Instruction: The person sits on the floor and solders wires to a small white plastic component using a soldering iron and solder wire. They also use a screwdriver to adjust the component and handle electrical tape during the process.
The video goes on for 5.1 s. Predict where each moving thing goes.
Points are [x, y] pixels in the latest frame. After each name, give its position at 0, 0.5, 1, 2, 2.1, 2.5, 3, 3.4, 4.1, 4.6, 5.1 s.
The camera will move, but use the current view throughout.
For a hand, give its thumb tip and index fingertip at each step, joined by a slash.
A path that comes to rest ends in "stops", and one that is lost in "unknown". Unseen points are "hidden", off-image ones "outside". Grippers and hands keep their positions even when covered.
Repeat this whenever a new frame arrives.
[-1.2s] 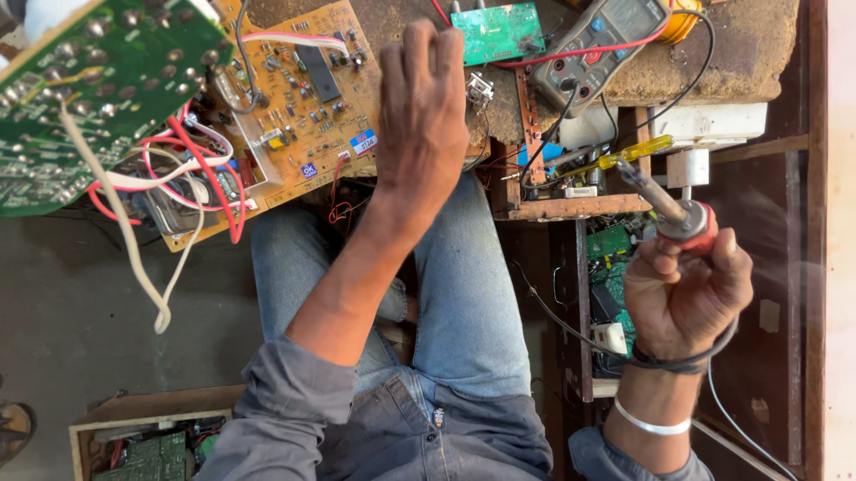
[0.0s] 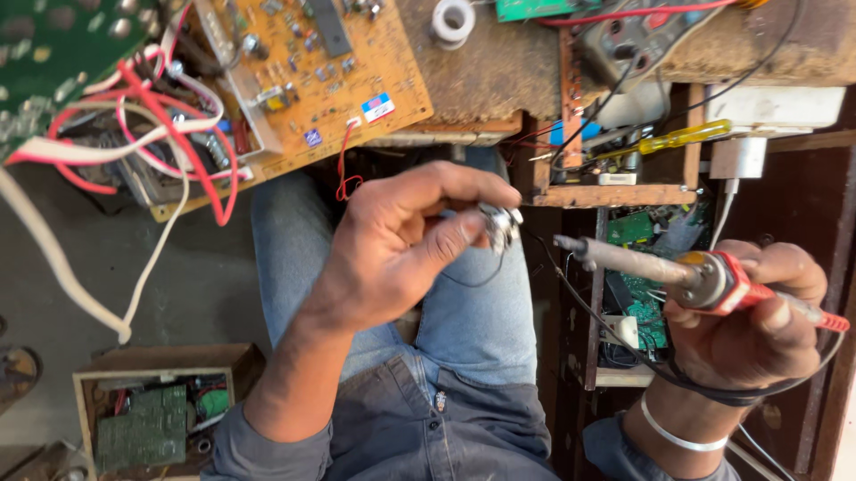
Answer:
red-handled soldering iron: [709, 281] [682, 304] [682, 306] [686, 317] [699, 322] [787, 321] outside outside outside stops
small white plastic component: [499, 226] [498, 276] [509, 285] [511, 289] [511, 289] [508, 329] [480, 261] [456, 220] [456, 286] [429, 305] [484, 100]
thin red and black wire pair: [348, 184] [348, 184] [348, 184] [348, 184] [348, 184] [348, 184] [348, 184] [348, 184] [348, 184] [348, 184] [371, 197]
left hand: [476, 230]/[497, 205] [470, 269]/[494, 244] [480, 275]/[506, 255] [477, 276]/[503, 259] [481, 277]/[506, 259] [484, 311]/[510, 300] [456, 256]/[486, 229] [439, 222]/[456, 195] [421, 305]/[439, 272] [407, 319]/[401, 248] [378, 212]/[375, 186]
right hand: [782, 308]/[741, 282] [758, 329]/[718, 293] [758, 335]/[720, 295] [763, 347]/[732, 304] [776, 351]/[749, 302] [851, 360]/[791, 324] outside outside [446, 331]/[455, 315] [428, 353]/[451, 283] [480, 137]/[532, 43]

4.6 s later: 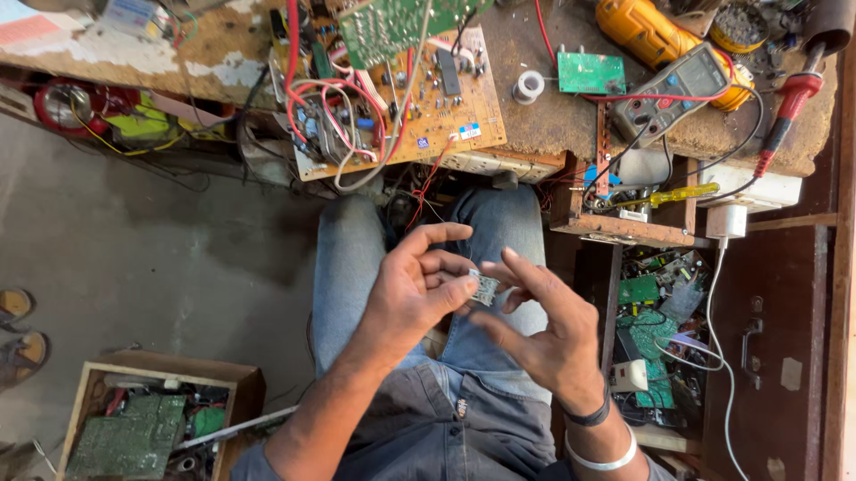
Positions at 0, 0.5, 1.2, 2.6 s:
small white plastic component: [481, 287] [539, 139] stops
thin red and black wire pair: [420, 196] [430, 210] [431, 252] [483, 197]
left hand: [472, 283]/[468, 234] [433, 223]/[433, 203] [391, 219]/[412, 214] [529, 219]/[526, 212]
right hand: [480, 322]/[518, 249] [536, 162]/[586, 96] [560, 288]/[545, 284] [556, 230]/[566, 216]

